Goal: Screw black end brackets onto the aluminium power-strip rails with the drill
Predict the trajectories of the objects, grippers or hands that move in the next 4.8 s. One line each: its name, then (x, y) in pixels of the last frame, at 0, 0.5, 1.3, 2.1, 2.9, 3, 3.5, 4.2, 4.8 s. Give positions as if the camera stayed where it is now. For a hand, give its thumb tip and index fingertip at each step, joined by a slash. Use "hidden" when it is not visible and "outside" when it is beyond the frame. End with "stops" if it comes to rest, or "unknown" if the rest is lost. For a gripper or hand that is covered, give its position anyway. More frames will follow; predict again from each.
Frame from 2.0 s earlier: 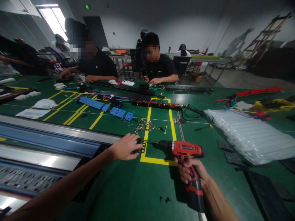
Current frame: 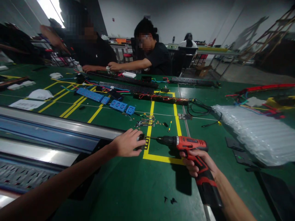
left hand: (141, 149)/(144, 143) (141, 149)/(143, 144) (142, 153)/(144, 143) (144, 151)/(147, 136) stops
right hand: (189, 152)/(184, 155) (190, 149)/(187, 152) (189, 149)/(187, 153) (190, 149)/(186, 151) (191, 154)/(186, 153) (192, 154)/(186, 154) (191, 154)/(184, 153) (188, 143)/(180, 153) (187, 148)/(180, 153)

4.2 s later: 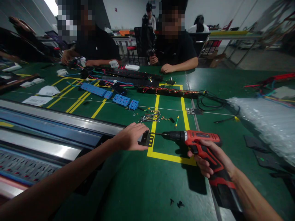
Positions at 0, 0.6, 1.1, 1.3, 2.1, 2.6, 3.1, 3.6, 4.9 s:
right hand: (198, 141)/(189, 153) (197, 146)/(188, 152) (198, 151)/(194, 155) (197, 150)/(195, 155) (197, 150)/(196, 155) (198, 150)/(189, 150) (197, 149)/(189, 151) (196, 152)/(188, 153) (199, 155)/(193, 157)

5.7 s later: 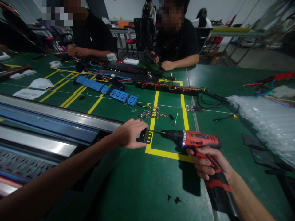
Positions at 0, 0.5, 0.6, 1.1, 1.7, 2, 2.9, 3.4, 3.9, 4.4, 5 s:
red and black cordless drill: (203, 152) (202, 152) (202, 152) (201, 151) (201, 151) (200, 150) (199, 151) (217, 161) (239, 192) (241, 200) outside
small black screw: (169, 197) (169, 197) (169, 197) (169, 197) (169, 197) (169, 197) (169, 197) (169, 197) (169, 197) (155, 192) (134, 184)
left hand: (146, 144)/(148, 130) (147, 144)/(149, 130) (146, 144)/(148, 130) (146, 144)/(149, 130) (146, 144)/(151, 128) (145, 150)/(148, 115) (145, 147)/(149, 117) (144, 147)/(148, 116) (168, 211)/(165, 190) (167, 201)/(171, 203) (128, 193)/(136, 187)
right hand: (198, 151)/(194, 154) (197, 150)/(193, 153) (197, 150)/(193, 153) (195, 151)/(191, 153) (196, 152)/(192, 153) (196, 154)/(191, 154) (192, 156)/(186, 153) (211, 165)/(202, 158) (240, 199)/(228, 188) (242, 211)/(228, 197) outside

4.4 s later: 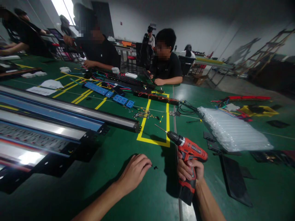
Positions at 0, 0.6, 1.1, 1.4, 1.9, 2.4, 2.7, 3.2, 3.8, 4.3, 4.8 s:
red and black cordless drill: (189, 157) (180, 168) (178, 169) (180, 168) (179, 169) (179, 168) (179, 168) (178, 167) (181, 159) (174, 152) (173, 151)
small black screw: (142, 160) (129, 151) (128, 154) (128, 154) (128, 154) (128, 154) (128, 154) (129, 150) (136, 135) (139, 132) (139, 131)
left hand: (149, 164)/(152, 166) (126, 154)/(130, 152) (124, 153)/(129, 153) (125, 155)/(130, 154) (125, 152)/(130, 152) (123, 154)/(127, 153) (123, 153)/(127, 152) (125, 151)/(129, 149) (129, 138)/(132, 122) (133, 131)/(141, 124) (133, 131)/(140, 125)
right hand: (188, 162)/(183, 157) (182, 181)/(173, 176) (181, 182)/(173, 178) (182, 182)/(175, 178) (182, 181)/(174, 177) (181, 181)/(173, 178) (181, 181)/(174, 177) (180, 178)/(173, 175) (178, 164)/(172, 160) (171, 155)/(166, 152) (170, 156)/(166, 152)

